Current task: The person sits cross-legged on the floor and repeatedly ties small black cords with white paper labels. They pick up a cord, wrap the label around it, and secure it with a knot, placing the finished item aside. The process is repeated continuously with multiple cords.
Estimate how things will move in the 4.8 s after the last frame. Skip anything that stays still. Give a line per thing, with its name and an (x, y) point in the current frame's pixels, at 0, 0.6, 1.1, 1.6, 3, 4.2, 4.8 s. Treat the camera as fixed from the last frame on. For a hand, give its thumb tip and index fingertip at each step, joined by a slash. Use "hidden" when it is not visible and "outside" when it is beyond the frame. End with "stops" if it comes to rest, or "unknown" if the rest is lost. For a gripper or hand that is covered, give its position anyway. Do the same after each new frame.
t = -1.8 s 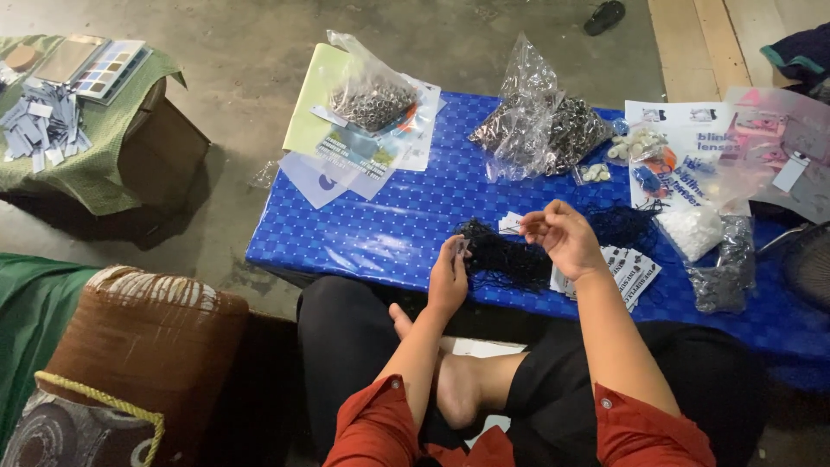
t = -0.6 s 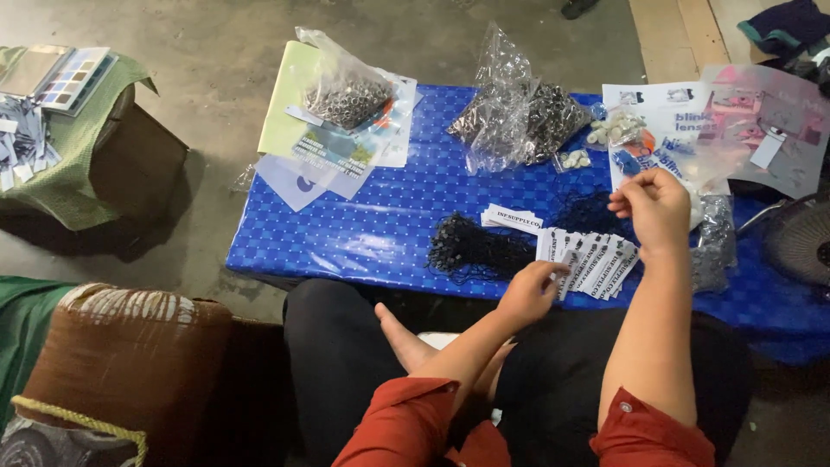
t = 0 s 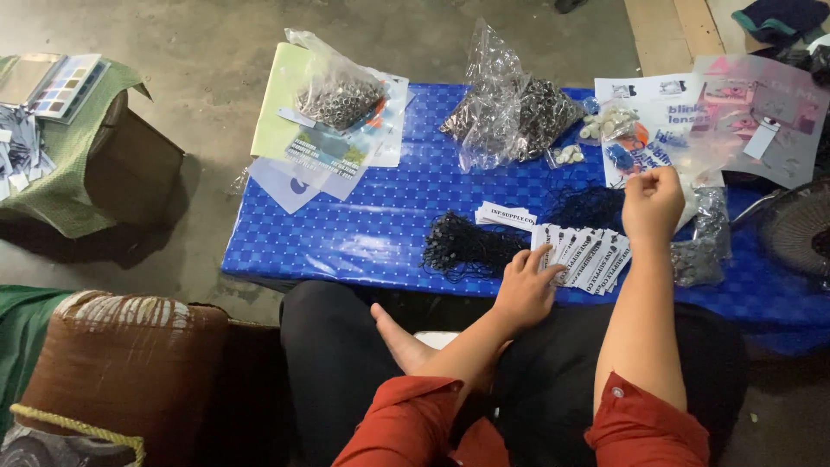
thin black cord: (611, 208) (588, 211) hidden hidden hidden hidden hidden
white printed paper label: hidden hidden hidden hidden (496, 216) (439, 261) (405, 271)
white printed paper label: (508, 215) (508, 215) (508, 215) (500, 214) (499, 211) (434, 242) (504, 215)
left hand: (553, 288)/(564, 267) (551, 309)/(558, 281) (539, 292)/(546, 268) (433, 257)/(423, 232) (436, 255)/(433, 243) (435, 241)/(427, 249) (385, 255)/(395, 257)
right hand: (637, 177)/(640, 184) (589, 184)/(601, 172) (571, 190)/(578, 182) (517, 226)/(518, 212) (518, 222)/(515, 205) (477, 226)/(475, 220) (531, 216)/(528, 214)

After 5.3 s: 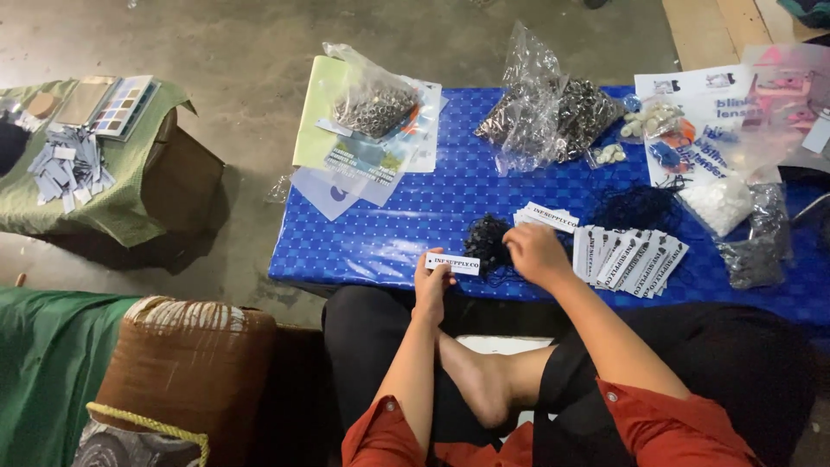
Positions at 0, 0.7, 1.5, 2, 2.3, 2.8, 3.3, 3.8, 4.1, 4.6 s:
white printed paper label: (453, 263) (452, 266) (456, 267) (491, 250) (523, 239) (487, 242) (501, 247) (510, 251) (512, 256) (514, 259)
thin black cord: hidden hidden (502, 255) (522, 240) (538, 230) (544, 223) (522, 234) (523, 249) (525, 236) (520, 239)
left hand: (449, 268)/(442, 251) (448, 269)/(431, 250) (450, 271)/(432, 249) (493, 248)/(498, 241) (530, 235)/(528, 231) (496, 232)/(491, 232) (509, 240)/(505, 240) (518, 251)/(516, 249) (514, 256)/(498, 224) (522, 265)/(520, 239)
right hand: (508, 243)/(506, 244) (526, 263)/(519, 260) (499, 264)/(498, 260) (530, 230)/(535, 226) (544, 226)/(548, 221) (607, 202)/(616, 200) (530, 239)/(533, 235) (523, 249)/(525, 245) (529, 238)/(529, 237) (521, 246)/(524, 244)

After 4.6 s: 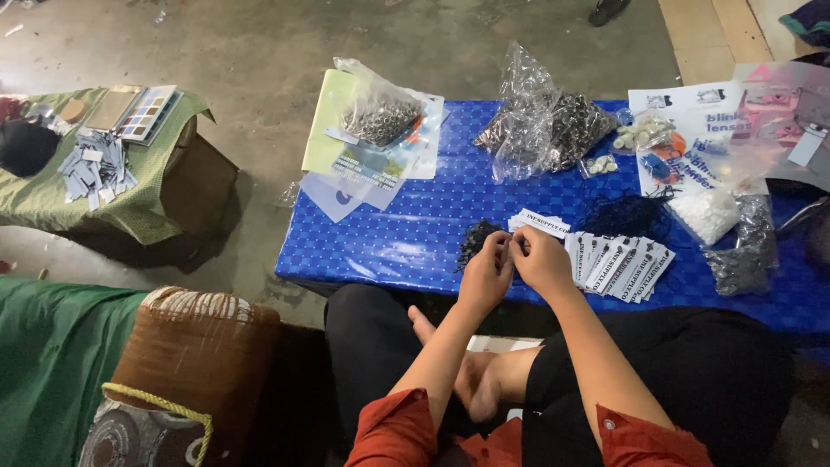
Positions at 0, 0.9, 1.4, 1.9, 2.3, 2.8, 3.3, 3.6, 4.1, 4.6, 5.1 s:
white printed paper label: (503, 257) (502, 256) (491, 255) (532, 273) (613, 261) (632, 264) (655, 266) (671, 280) (628, 259) (637, 258) (636, 246)
thin black cord: (510, 239) (519, 239) (533, 236) (585, 242) (653, 229) (680, 244) (695, 242) (704, 246) (655, 213) (659, 200) (634, 209)
left hand: (511, 262)/(509, 238) (504, 265)/(501, 247) (492, 267)/(492, 249) (529, 281)/(523, 269) (544, 301)/(549, 287) (528, 295)/(535, 289) (528, 294)/(534, 292) (529, 293)/(534, 292) (529, 293)/(534, 292) (521, 291)/(530, 287) (498, 269)/(492, 239)
right hand: (512, 246)/(514, 244) (521, 235)/(519, 230) (585, 205)/(587, 201) (617, 214)/(616, 211) (692, 213)/(692, 211) (737, 212)/(739, 213) (725, 212)/(724, 211) (734, 223)/(725, 224) (685, 180)/(678, 181) (685, 156)/(683, 156) (629, 188)/(629, 181)

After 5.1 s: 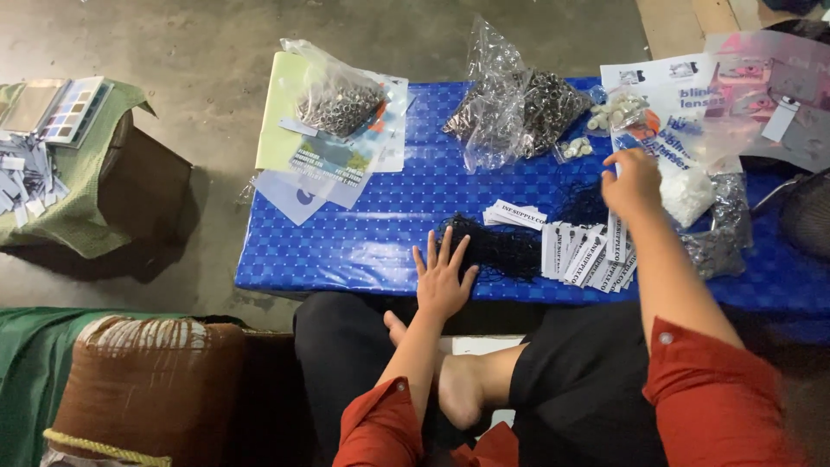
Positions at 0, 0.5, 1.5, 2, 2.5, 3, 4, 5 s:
white printed paper label: (520, 215) (513, 212) (511, 214) (512, 213) (446, 258) (430, 266) (458, 260) (447, 260)
left hand: (476, 268)/(468, 236) (472, 262)/(449, 227) (455, 267)/(456, 251) (456, 264)/(456, 245) (446, 257)/(440, 257) (431, 261)/(440, 257) (469, 256)/(471, 257) (467, 256)/(465, 252)
right hand: (607, 173)/(606, 165) (529, 220)/(526, 204) (522, 225)/(524, 210) (523, 222)/(523, 207) (457, 271)/(450, 250) (475, 258)/(471, 260) (485, 237)/(482, 226) (481, 255)/(468, 240)

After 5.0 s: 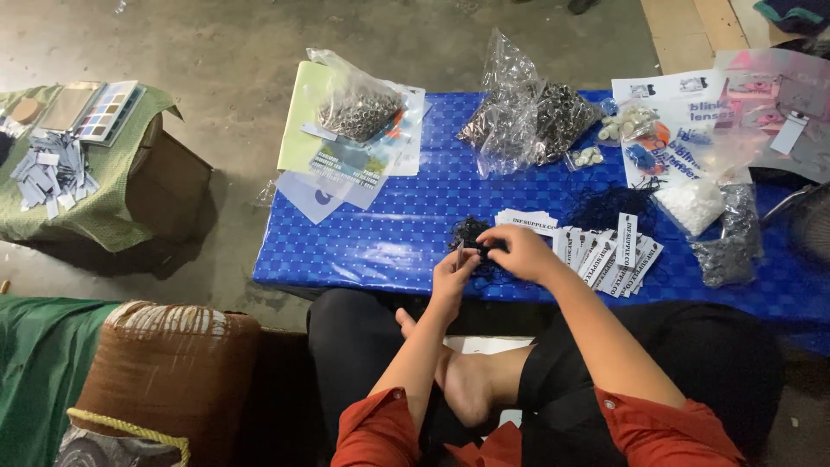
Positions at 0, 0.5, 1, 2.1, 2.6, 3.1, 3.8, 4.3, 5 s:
white printed paper label: (459, 258) (459, 254) (467, 258) (467, 263) (454, 265) (462, 263) (634, 234) (627, 229) hidden
thin black cord: (477, 248) (475, 257) (481, 247) (477, 254) (475, 251) (505, 231) (637, 194) (626, 183) (620, 201)
left hand: (478, 256)/(476, 253) (479, 256)/(471, 250) (470, 254)/(474, 250) (479, 265)/(474, 256) (459, 265)/(460, 256) (466, 263)/(465, 255) (569, 272)/(581, 254) (573, 290)/(580, 268) (580, 295)/(584, 265)
right hand: (491, 255)/(479, 241) (481, 255)/(478, 262) (485, 247)/(484, 250) (481, 254)/(476, 256) (489, 246)/(484, 241) (549, 209)/(544, 202) (650, 168)/(647, 170) (628, 157)/(628, 150) (614, 207)/(613, 203)

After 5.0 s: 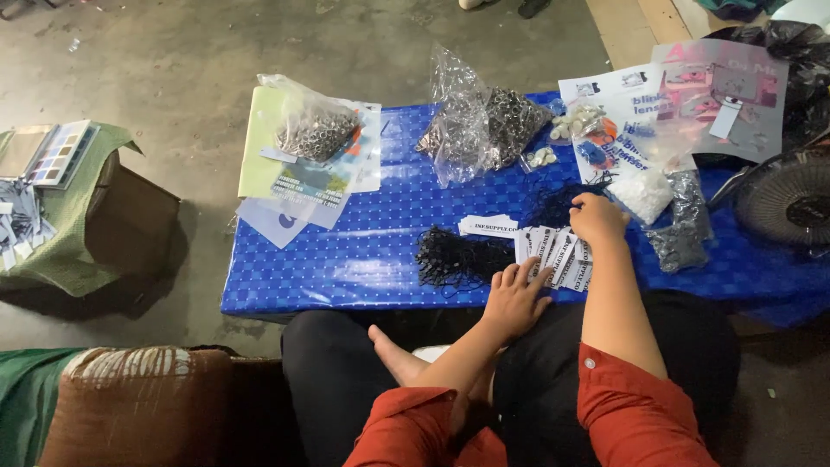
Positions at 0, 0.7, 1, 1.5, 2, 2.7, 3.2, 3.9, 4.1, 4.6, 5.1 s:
white printed paper label: (492, 227) (492, 227) (492, 227) (478, 229) (465, 230) (421, 263) (416, 263) (404, 262) (401, 264) (409, 293) (437, 280)
thin black cord: hidden hidden hidden hidden hidden hidden hidden (450, 274) (451, 262) (475, 230) (460, 246)
left hand: (548, 301)/(549, 270) (443, 282)/(438, 260) (444, 290)/(437, 261) (438, 280)/(427, 259) (441, 285)/(436, 277) (413, 269)/(410, 277) (401, 269)/(402, 273) (392, 270)/(392, 273) (387, 268)/(386, 275) (406, 260)/(397, 264) (458, 264)/(465, 261)
right hand: (575, 208)/(573, 204) (572, 200)/(568, 193) (498, 230)/(496, 218) (493, 234)/(493, 224) (473, 236)/(470, 222) (436, 264)/(433, 250) (486, 230)/(482, 218) (456, 282)/(454, 282) (452, 268)/(449, 266) (479, 210)/(480, 206) (472, 215)/(474, 210)

